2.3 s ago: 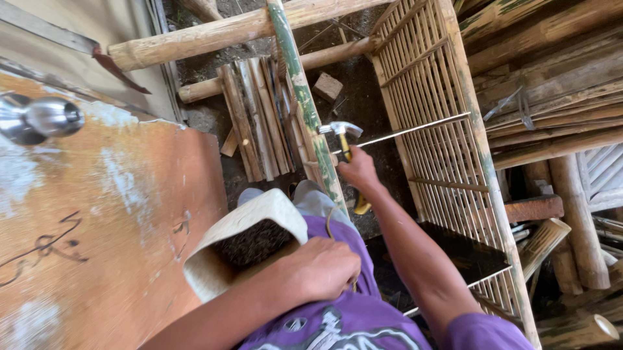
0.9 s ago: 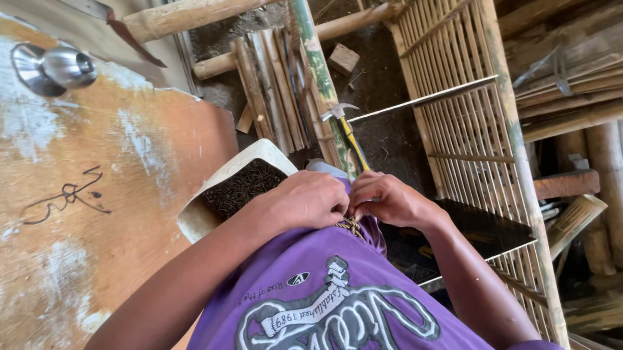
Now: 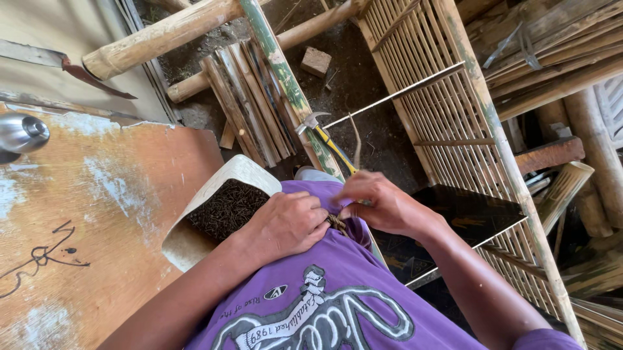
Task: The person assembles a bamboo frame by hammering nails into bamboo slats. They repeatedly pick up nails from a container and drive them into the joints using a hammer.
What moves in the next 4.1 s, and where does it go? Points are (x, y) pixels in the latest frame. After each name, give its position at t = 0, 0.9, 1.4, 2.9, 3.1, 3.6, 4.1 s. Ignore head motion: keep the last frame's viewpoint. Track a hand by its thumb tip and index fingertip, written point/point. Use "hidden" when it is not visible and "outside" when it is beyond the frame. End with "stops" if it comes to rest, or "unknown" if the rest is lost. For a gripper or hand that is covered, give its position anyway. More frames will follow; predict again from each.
thin brown rope: (337, 224) (329, 209) (345, 210) (332, 219) (349, 210) (338, 203) (331, 207)
left hand: (327, 226)/(317, 223) (322, 214)/(321, 213) (339, 221)/(342, 206) (318, 221)/(323, 216) (332, 230)/(337, 222) (342, 129)/(347, 152) (307, 105)/(311, 116)
right hand: (341, 211)/(335, 203) (334, 225)/(341, 218) (351, 209)/(351, 210) (344, 208)/(336, 218) (349, 175)/(342, 198) (351, 135)/(353, 161) (349, 120)/(340, 144)

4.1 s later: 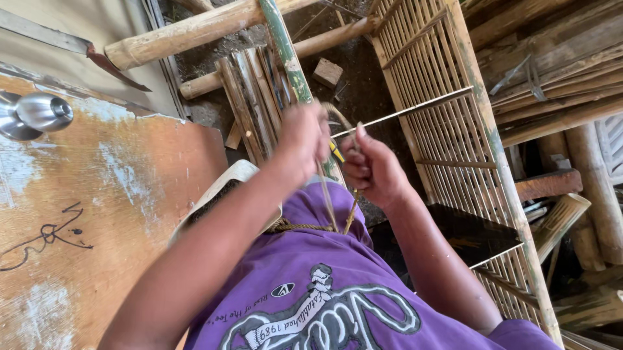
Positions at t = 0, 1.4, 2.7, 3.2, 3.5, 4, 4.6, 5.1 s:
claw hammer with yellow and black handle: (336, 151) (336, 151) (336, 151) (336, 151) (336, 151) (344, 153) (273, 136) (287, 135)
white plastic container of nails: (226, 197) (246, 216) (252, 112) (237, 148) (236, 158) (233, 153) stops
thin brown rope: (333, 214) (335, 208) (274, 102) (259, 118) stops
left hand: (319, 112)/(322, 124) (251, 177)/(270, 179) (240, 143)/(245, 142) (241, 168)/(242, 166) (246, 175)/(246, 172) (289, 142)/(292, 139) (245, 118)/(261, 116) (270, 130)/(258, 124)
right hand: (358, 131)/(348, 153) (373, 110)/(361, 81) (268, 118)/(276, 111) (264, 145)/(264, 140) (273, 158)/(272, 153) (344, 154)/(358, 138) (271, 143)/(280, 130) (278, 140)/(284, 144)

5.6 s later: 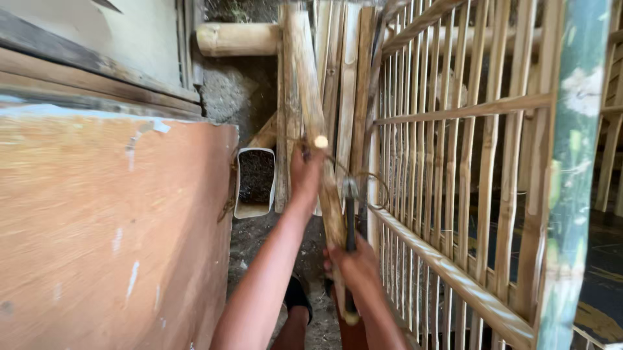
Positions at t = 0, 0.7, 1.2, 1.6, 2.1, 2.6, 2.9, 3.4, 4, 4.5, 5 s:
claw hammer with yellow and black handle: (350, 238) (326, 232) (330, 238) (332, 239) (326, 239) (344, 279) (368, 298) outside outside outside outside
thin brown rope: (336, 163) (236, 80) stops
pale speckled bamboo slat: (317, 156) (315, 163) (315, 166) (317, 168) (314, 168) (319, 189) (357, 154) outside outside outside outside
left hand: (324, 151)/(311, 139) (260, 170)/(262, 158) (262, 164)/(261, 164) (267, 169)/(267, 170) (262, 152)/(260, 152) (267, 172)/(273, 171) (330, 153)/(342, 160) outside outside outside outside
right hand: (330, 248)/(332, 240) (308, 229)/(308, 230) (311, 236)/(313, 237) (314, 239)/(315, 241) (308, 239)/(310, 240) (323, 281)/(325, 279) (331, 303)/(328, 297) outside outside outside outside

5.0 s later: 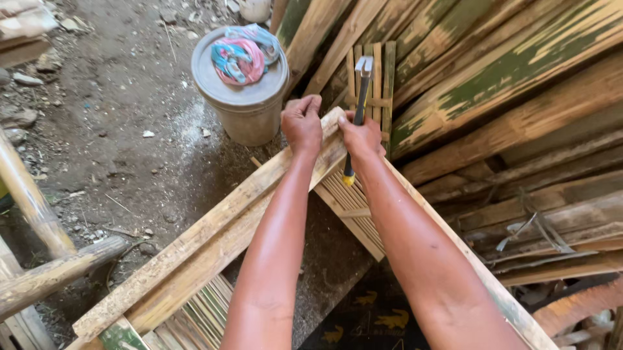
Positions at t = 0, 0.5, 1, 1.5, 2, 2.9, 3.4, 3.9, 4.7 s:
claw hammer with yellow and black handle: (358, 115) (382, 146) (377, 153) (377, 145) (389, 141) (373, 162) (297, 221) (203, 253) (184, 276)
left hand: (323, 96)/(319, 93) (328, 102)/(325, 101) (335, 112)/(334, 111) (335, 113)/(334, 111) (315, 109)/(319, 103) (297, 152)/(285, 136) (269, 255)/(281, 227) (212, 290)/(215, 272) (199, 313)/(209, 305)
right hand: (336, 114)/(345, 111) (376, 166)/(379, 151) (379, 182)/(375, 193) (370, 167)/(377, 178) (376, 167)/(377, 177) (357, 188)/(358, 195) (278, 265)/(281, 264) (208, 294)/(214, 296) (184, 319)/(196, 318)

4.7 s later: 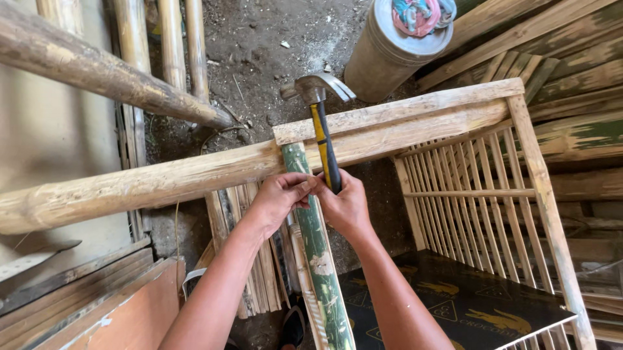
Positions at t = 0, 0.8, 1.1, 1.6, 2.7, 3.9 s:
claw hammer with yellow and black handle: (325, 146) (326, 163) (343, 169) (352, 172) (327, 159) (284, 287)
pale speckled bamboo slat: (399, 111) (398, 110) (401, 110) (402, 111) (405, 107) (397, 92)
left hand: (312, 184)/(317, 185) (288, 131)/(286, 127) (295, 130)/(294, 125) (296, 145)/(289, 123) (292, 141)/(288, 119) (220, 290)/(221, 285)
right hand: (310, 178)/(314, 184) (334, 190)/(338, 193) (346, 202)/(344, 208) (350, 204)/(352, 217) (337, 188)/(341, 199) (273, 306)/(278, 310)

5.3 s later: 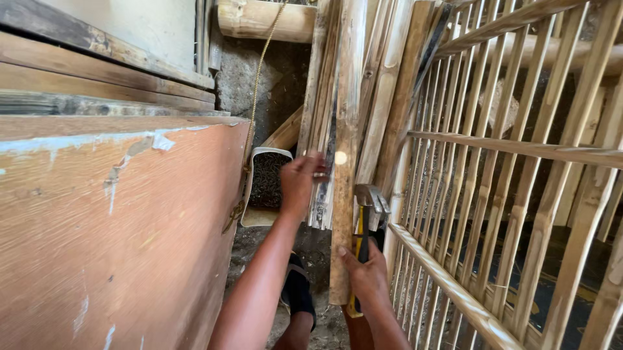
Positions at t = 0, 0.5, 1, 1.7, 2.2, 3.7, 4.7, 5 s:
claw hammer with yellow and black handle: (362, 243) (369, 237) (366, 244) (371, 285) outside outside outside outside
tan bamboo slat: (347, 146) (356, 145) (349, 147) (342, 143) (452, 139) outside outside outside
left hand: (312, 154)/(319, 158) (279, 168)/(278, 168) (272, 161)/(274, 157) (315, 173)/(314, 173) (408, 207)/(404, 196) outside outside outside
right hand: (339, 249)/(344, 248) (347, 243)/(352, 241) (343, 249)/(350, 245) (346, 291)/(350, 288) (597, 233)/(580, 229) outside outside outside

